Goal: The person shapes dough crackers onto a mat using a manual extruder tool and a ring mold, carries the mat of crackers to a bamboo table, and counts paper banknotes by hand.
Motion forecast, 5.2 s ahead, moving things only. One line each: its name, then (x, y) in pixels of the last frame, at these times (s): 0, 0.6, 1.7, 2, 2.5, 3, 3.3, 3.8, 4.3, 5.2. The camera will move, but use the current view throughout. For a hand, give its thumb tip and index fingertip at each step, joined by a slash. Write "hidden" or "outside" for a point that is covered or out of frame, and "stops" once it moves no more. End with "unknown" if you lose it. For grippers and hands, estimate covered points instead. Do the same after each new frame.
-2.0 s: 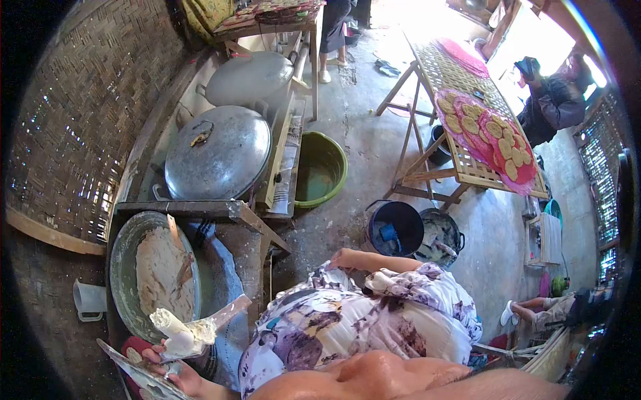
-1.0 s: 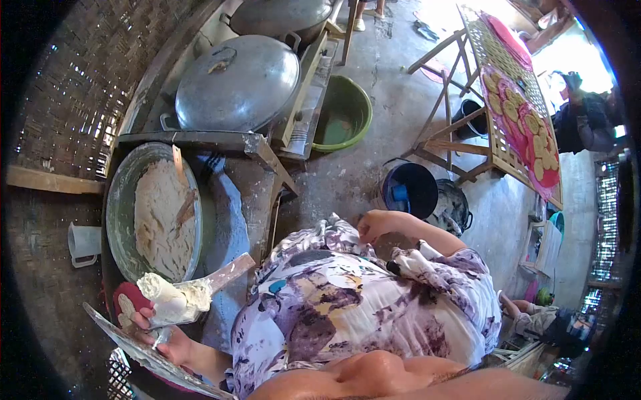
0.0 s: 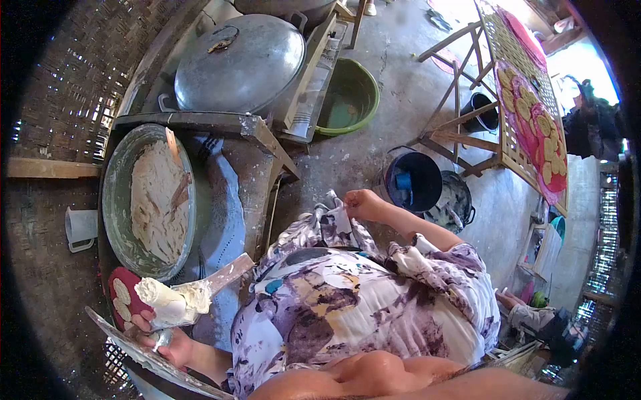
extruder barrel with wooden crossbar: (148, 356) (144, 352) (138, 361) (152, 365) outside outside outside outside (180, 399) outside
extruder plunger with wooden handle: (189, 299) (192, 302) (184, 311) (190, 312) (177, 348) (184, 348) (181, 351) (186, 356) (197, 356) (198, 356)
left hand: (157, 350)/(149, 338) (165, 351)/(156, 339) (163, 354)/(154, 340) (167, 360)/(148, 342) (180, 386)/(166, 382) (189, 386)/(177, 383) (184, 392)/(174, 389) (188, 394)/(179, 389) (194, 395)/(189, 391) (197, 393)/(190, 390)
right hand: (347, 214)/(347, 209) (353, 209)/(356, 204) (349, 230)/(352, 226) (319, 227)/(311, 224) (309, 223)/(305, 221) (299, 230)/(295, 229) (293, 240)/(290, 238) (302, 246)/(298, 243) (316, 244)/(308, 243) (306, 234)/(304, 232)

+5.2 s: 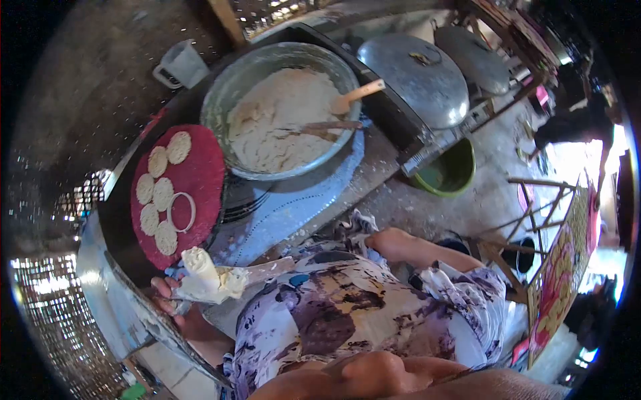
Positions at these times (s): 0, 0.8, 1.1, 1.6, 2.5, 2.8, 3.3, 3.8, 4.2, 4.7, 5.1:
extruder barrel with wooden crossbar: (155, 320) (159, 340) (158, 341) (150, 335) (157, 298) (163, 272) (222, 177) (225, 166) (208, 169) (228, 156) (195, 183)
extruder plunger with wooden handle: (215, 284) (200, 298) (199, 301) (187, 295) (190, 251) (198, 242) (249, 182) (250, 172) (236, 183) (248, 202) (229, 201)
narrow spatula with dark wooden handle: (324, 126) (324, 126) (324, 126) (324, 126) (264, 117) (279, 116) (239, 113) (190, 126) (179, 128) (217, 120) (184, 124)
folded pink banknote: hidden (298, 207) (280, 204) stops
left hand: (182, 321)/(171, 310) (173, 336)/(167, 321) (170, 339)/(168, 323) (163, 310)/(153, 305) (156, 290)/(154, 281) (147, 262)/(151, 253) (227, 171)/(217, 154) (229, 166)/(216, 154) (210, 162)/(206, 152) (228, 160)/(218, 152) (181, 161)/(192, 148)
right hand: (380, 249)/(379, 247) (290, 204)/(292, 201) (283, 183)/(283, 177) (321, 97)/(316, 95) (276, 118)/(280, 118) (284, 114)/(287, 113) (287, 99)/(267, 92) (228, 128)/(198, 132) (252, 91)/(250, 73) (231, 146)/(219, 141) (243, 96)/(231, 81)

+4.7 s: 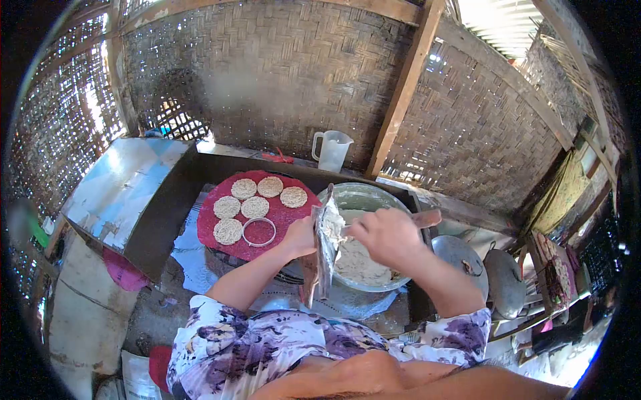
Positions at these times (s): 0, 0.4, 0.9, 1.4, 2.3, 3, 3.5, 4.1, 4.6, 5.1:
extruder barrel with wooden crossbar: (327, 236) (300, 229) (306, 228) (319, 237) (323, 214) (317, 216) (310, 221) (280, 196) (259, 195) (290, 204)
extruder plunger with wooden handle: (311, 272) (308, 260) (313, 257) (307, 271) (332, 240) (325, 248) (321, 252) (292, 260) (288, 249) (329, 207)
narrow spatula with dark wooden handle: (391, 224) (374, 209) (374, 220) (383, 220) (367, 214) (360, 236) (365, 229) (335, 236) (339, 273) (353, 248)
left hand: (327, 238)/(322, 228) (308, 209)/(320, 210) (312, 223)/(315, 217) (323, 235)/(322, 225) (318, 200)/(327, 196) (318, 203)/(325, 199) (325, 204)/(331, 200) (269, 213)/(282, 214) (259, 211)/(267, 210) (300, 190)/(299, 175)
right hand: (366, 237)/(363, 229) (392, 220)/(397, 210) (387, 230)/(390, 218) (355, 234)/(356, 222) (374, 229)/(381, 224) (361, 242)/(367, 239) (371, 239)/(376, 233) (343, 242)/(346, 233) (353, 277)/(355, 269) (365, 263)/(365, 262)

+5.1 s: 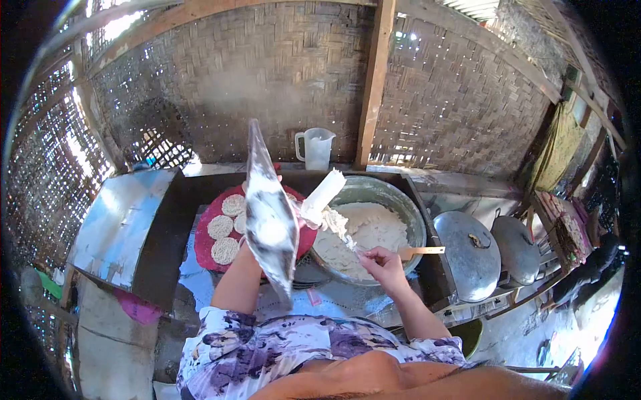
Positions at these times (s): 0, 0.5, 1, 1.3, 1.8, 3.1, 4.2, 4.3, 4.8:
extruder barrel with wooden crossbar: (270, 217) (310, 237) (145, 274) (137, 282) (134, 267) (144, 260) (144, 267) (146, 269) (144, 262)
extruder plunger with wooden handle: (311, 212) (314, 202) (203, 253) (188, 268) (188, 266) (201, 264) (208, 253) (208, 252) (202, 243)
narrow spatula with dark wooden handle: (352, 244) (354, 248) (376, 263) stops
left hand: (277, 202)/(274, 185) (301, 228)/(296, 216) (155, 273)/(150, 257) (144, 282)/(141, 266) (142, 269)/(144, 255) (151, 257)/(159, 242) (152, 259)/(153, 243) (153, 259)/(153, 244) (151, 249)/(152, 237)
right hand: (361, 260)/(362, 259) (366, 258)/(366, 256) (326, 294)/(331, 290) (318, 306)/(321, 302) (310, 292)/(320, 293) (483, 396)/(486, 397) (516, 327)/(516, 326) (516, 324)/(516, 323) (520, 317)/(519, 317)

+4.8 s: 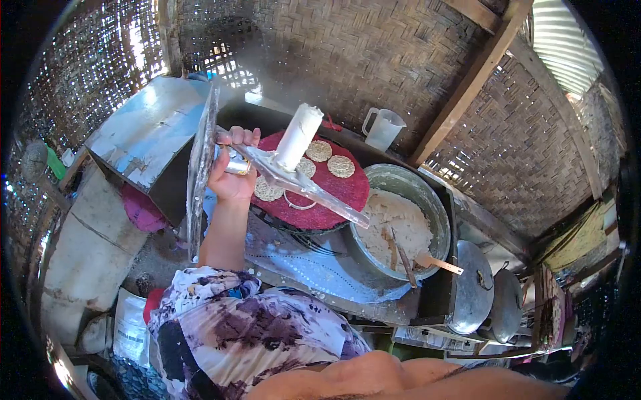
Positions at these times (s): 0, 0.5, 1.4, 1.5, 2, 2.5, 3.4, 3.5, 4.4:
extruder barrel with wooden crossbar: (203, 167) (258, 150) (245, 173) (252, 175) (279, 164) (305, 170) (298, 162) (302, 163) (299, 176)
extruder plunger with wooden handle: (285, 172) (314, 219) (265, 163) (266, 166) (309, 158) (338, 153) (315, 154) (318, 153) (312, 170)
left hand: (221, 156)/(226, 143) (268, 177)/(284, 162) (253, 200)/(259, 178) (259, 201)/(267, 181) (283, 188)/(292, 160) (278, 96)/(304, 89) (263, 101)/(283, 105) (268, 102)/(287, 107) (264, 117)/(289, 120)
right hand: (491, 362)/(489, 362) (429, 306)/(397, 270) (259, 209)/(268, 159) (257, 214)/(266, 165) (327, 191)/(306, 198) (365, 166)/(332, 199) (332, 165)/(325, 184) (335, 165)/(330, 182) (334, 184)/(334, 192)

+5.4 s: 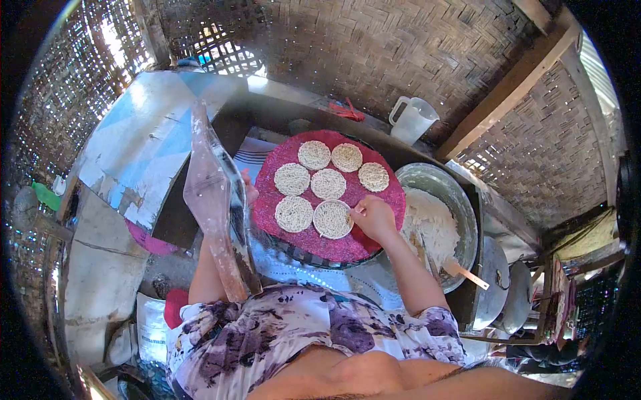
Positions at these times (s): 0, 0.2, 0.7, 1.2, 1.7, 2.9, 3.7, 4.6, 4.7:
extruder barrel with wooden crossbar: (237, 215) (241, 216) (248, 213) (252, 207) (272, 208) (365, 197) (368, 201) (414, 280) (407, 296)
extruder plunger with wooden handle: (208, 195) (213, 194) (220, 193) (225, 188) (247, 188) (379, 189) (380, 196) (428, 271) (437, 286)
white ring mold: (333, 219) (333, 218) (341, 210) (366, 205) stops
left hand: (246, 184)/(247, 174) (249, 185)/(251, 174) (253, 184)/(254, 174) (257, 183)/(257, 173) (270, 184)/(266, 171) (319, 114)/(346, 115) (322, 121)/(347, 128) (400, 257)/(405, 248) (389, 276)/(395, 266)
right hand: (352, 213)/(359, 214) (353, 212)/(359, 213) (362, 207)/(368, 209) (387, 205)/(391, 207) (385, 198)/(389, 199) (398, 202)/(392, 225) (400, 210)/(399, 231) (427, 285)/(447, 276) (427, 305)/(452, 285)

